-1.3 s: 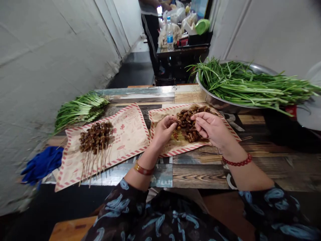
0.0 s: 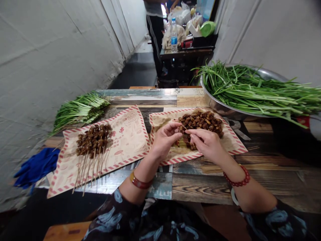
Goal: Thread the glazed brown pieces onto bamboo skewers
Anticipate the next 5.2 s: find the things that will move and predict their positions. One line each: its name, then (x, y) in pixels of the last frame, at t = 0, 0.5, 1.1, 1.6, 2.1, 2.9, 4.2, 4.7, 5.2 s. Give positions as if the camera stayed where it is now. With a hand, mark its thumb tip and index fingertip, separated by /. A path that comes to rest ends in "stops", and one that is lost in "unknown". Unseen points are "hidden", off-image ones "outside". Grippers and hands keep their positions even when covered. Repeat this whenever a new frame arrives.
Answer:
thin bamboo skewer: (196, 139) (199, 140) (203, 140) (195, 139) (194, 139) (189, 139) (216, 182) (221, 158) (225, 154)
glazed brown piece: (181, 129) (185, 130) (176, 127) (177, 126) (177, 127) (175, 127) (191, 174) (208, 150) (210, 142)
left hand: (184, 135)/(182, 126) (186, 134)/(185, 126) (176, 129)/(176, 123) (176, 127)/(173, 123) (175, 128)/(173, 122) (178, 129)/(176, 125) (201, 191)/(188, 168) (218, 153)/(206, 147) (214, 142)/(205, 129)
right hand: (191, 135)/(184, 133) (188, 136)/(188, 138) (198, 135)/(188, 124) (195, 139)/(184, 129) (194, 139)/(184, 130) (191, 141)/(182, 130) (214, 180)/(198, 177) (218, 154)/(208, 156) (220, 149)/(212, 153)

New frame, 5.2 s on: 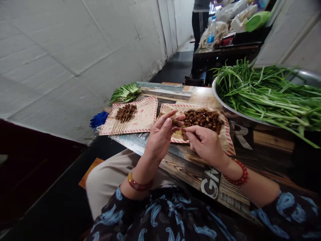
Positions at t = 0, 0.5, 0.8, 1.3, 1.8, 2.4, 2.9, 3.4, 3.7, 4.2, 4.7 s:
thin bamboo skewer: (191, 138) (191, 131) (191, 128) (194, 131) (193, 134) (200, 127) (205, 128) (200, 129) (200, 130) stops
glazed brown piece: (178, 123) (179, 118) (182, 118) (189, 119) (188, 121) (196, 119) (201, 119) (194, 123) (195, 124) (189, 121) (188, 121)
glazed brown piece: hidden hidden hidden hidden hidden hidden hidden (186, 120) (184, 118) (180, 116) (181, 115)
left hand: (172, 119)/(177, 113) (175, 113)/(178, 115) (178, 113)/(181, 114) (183, 114)/(188, 112) (183, 115)/(188, 116) (181, 119)/(183, 120) (191, 130)/(192, 127) (185, 121)/(187, 120) (182, 119)/(187, 118) (179, 117)/(182, 116) (180, 115)/(187, 113)
right hand: (187, 132)/(182, 134) (193, 130)/(189, 130) (193, 129)/(189, 128) (194, 129)/(191, 130) (194, 135)/(192, 135) (200, 130)/(199, 129) (205, 129)/(203, 129) (202, 132)/(200, 131) (201, 132)/(198, 132) stops

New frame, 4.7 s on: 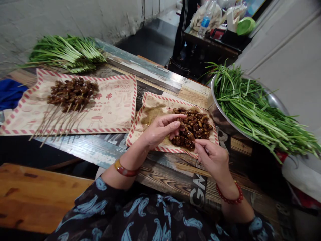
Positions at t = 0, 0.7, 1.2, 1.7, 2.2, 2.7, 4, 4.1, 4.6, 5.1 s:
thin bamboo skewer: (194, 140) (191, 140) (191, 140) (192, 140) (192, 141) (192, 142) (191, 142) (190, 142) (189, 141) (186, 141)
left hand: (182, 124)/(187, 118) (177, 119)/(178, 115) (179, 120)/(176, 117) (180, 122)/(177, 118) (181, 124)/(180, 119) (185, 126)/(184, 122) (184, 125)/(185, 122) (184, 123)/(185, 122) (182, 124)/(183, 122) (181, 121)/(182, 117)
right hand: (197, 145)/(192, 144) (195, 148)/(191, 146) (195, 147)/(190, 145) (195, 146)/(191, 144) (195, 146)/(191, 144) (194, 145)/(190, 145) (192, 145)/(189, 145) (192, 145)/(189, 145) (190, 144)/(187, 144) (188, 143)/(185, 143)

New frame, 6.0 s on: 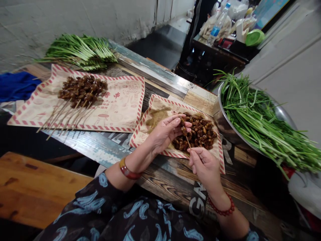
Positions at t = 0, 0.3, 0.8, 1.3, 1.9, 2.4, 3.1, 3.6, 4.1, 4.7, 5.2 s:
thin bamboo skewer: (189, 144) (189, 145) (190, 144) (192, 144) (208, 142) (206, 144) (204, 142) (194, 146) stops
glazed brown piece: (184, 131) (184, 131) (187, 132) (191, 135) (207, 132) (205, 136) (201, 134) (187, 135) hidden hidden hidden
glazed brown piece: (182, 123) (181, 123) (185, 124) (190, 131) (206, 127) (204, 130) (199, 129) (184, 129) hidden hidden hidden
glazed brown piece: hidden hidden hidden hidden hidden hidden (179, 135) (176, 118) (177, 119) (176, 119) (179, 120)
left hand: (183, 120)/(186, 117) (182, 120)/(184, 118) (185, 121)/(187, 121) (193, 132)/(190, 137) (183, 136)/(184, 135) (178, 139)/(178, 142) (176, 141)/(179, 142) (177, 119)/(176, 115) (178, 119)/(178, 112) (176, 113)/(182, 113) (180, 121)/(184, 117)
right hand: (191, 151)/(188, 153) (191, 152)/(187, 154) (192, 149)/(188, 150) (193, 149)/(190, 150) (209, 147)/(205, 145) (206, 147)/(202, 146) (205, 147)/(201, 146) (199, 152)/(194, 151) stops

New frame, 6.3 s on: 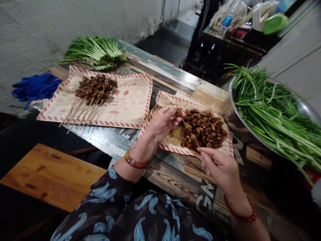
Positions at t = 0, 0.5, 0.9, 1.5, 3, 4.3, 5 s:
glazed brown piece: (188, 128) (188, 128) (189, 128) (189, 128) hidden (194, 131) (190, 127)
glazed brown piece: (185, 123) (185, 123) (186, 124) (187, 123) hidden (192, 124) (188, 122)
glazed brown piece: (179, 112) (179, 112) (180, 113) (184, 115) (185, 114) (187, 113) (184, 115)
left hand: (180, 106)/(180, 112) (180, 106)/(180, 111) (182, 108)/(180, 113) (184, 111)/(183, 112) (186, 114)/(187, 105) (192, 120)/(187, 108) (183, 110)/(186, 108)

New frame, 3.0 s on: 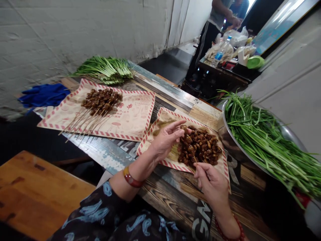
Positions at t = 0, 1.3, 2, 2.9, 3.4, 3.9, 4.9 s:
left hand: (187, 131)/(187, 123) (191, 137)/(187, 125) (184, 127)/(186, 125) (184, 130)/(185, 128) (184, 129)/(185, 126) (184, 130)/(186, 127) (183, 126)/(186, 127)

